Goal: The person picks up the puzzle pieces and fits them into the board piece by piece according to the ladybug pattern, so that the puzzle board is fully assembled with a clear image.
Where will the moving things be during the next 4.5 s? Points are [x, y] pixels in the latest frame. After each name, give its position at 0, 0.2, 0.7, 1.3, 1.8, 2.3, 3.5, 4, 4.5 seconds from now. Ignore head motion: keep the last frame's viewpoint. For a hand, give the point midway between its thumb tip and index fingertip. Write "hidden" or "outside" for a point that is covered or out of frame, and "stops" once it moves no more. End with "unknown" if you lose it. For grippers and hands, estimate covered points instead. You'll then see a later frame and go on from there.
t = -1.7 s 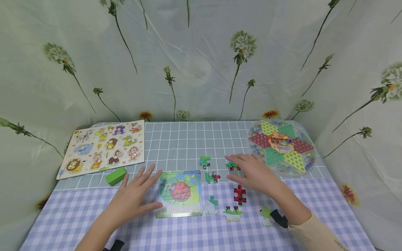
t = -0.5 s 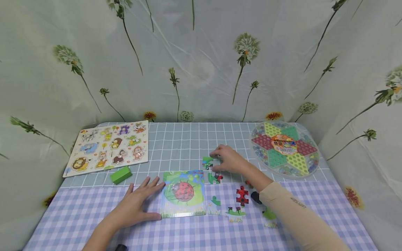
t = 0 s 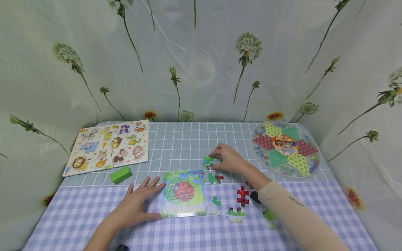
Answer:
green puzzle piece with ladybug eyes: [209, 162] [208, 163] [208, 163] [208, 163] [208, 163] [209, 164] [193, 176] [187, 181] [182, 181]
right hand: [208, 163] [208, 163] [208, 163] [208, 164] [208, 165] [209, 164] [192, 176] [186, 181] [181, 182]

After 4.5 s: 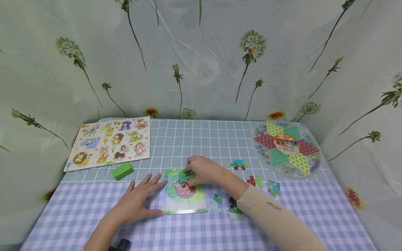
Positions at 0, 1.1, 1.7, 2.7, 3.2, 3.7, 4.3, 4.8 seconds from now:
green puzzle piece with ladybug eyes: [183, 178] [173, 177] stops
right hand: [182, 180] [172, 180] [171, 180] [176, 178] [193, 169] [207, 165] [229, 164] [235, 167]

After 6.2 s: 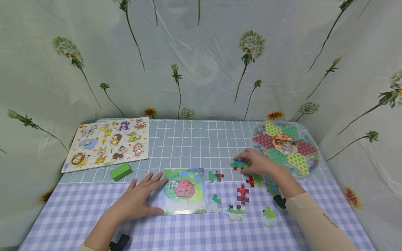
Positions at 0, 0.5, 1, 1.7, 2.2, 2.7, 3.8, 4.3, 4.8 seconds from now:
blue and green puzzle piece with red tips: [238, 165] [238, 166] [238, 166] [235, 165] [225, 166] [213, 167] [191, 175] [186, 176] [185, 176]
right hand: [236, 167] [236, 169] [238, 170] [234, 169] [224, 169] [212, 170] [188, 178] [182, 181] [181, 182]

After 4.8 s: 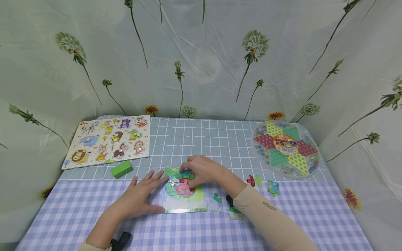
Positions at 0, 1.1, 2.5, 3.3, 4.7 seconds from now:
right hand: [182, 180] [180, 179] [216, 169] [262, 182] [273, 191]

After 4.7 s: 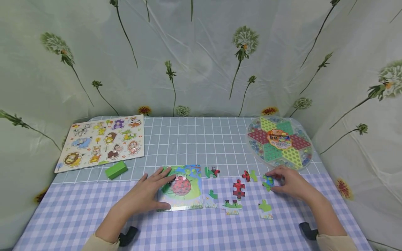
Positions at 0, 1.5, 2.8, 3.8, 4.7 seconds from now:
green corner puzzle piece with blue spots: [268, 183] [251, 173] [213, 170] [199, 173] [194, 173]
right hand: [267, 185] [249, 175] [211, 171] [196, 175] [192, 174]

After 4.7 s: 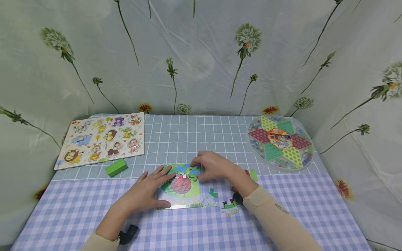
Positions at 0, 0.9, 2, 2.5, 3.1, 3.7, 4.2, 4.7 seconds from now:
right hand: [192, 173] [190, 174] [194, 169] [206, 166] [210, 174] stops

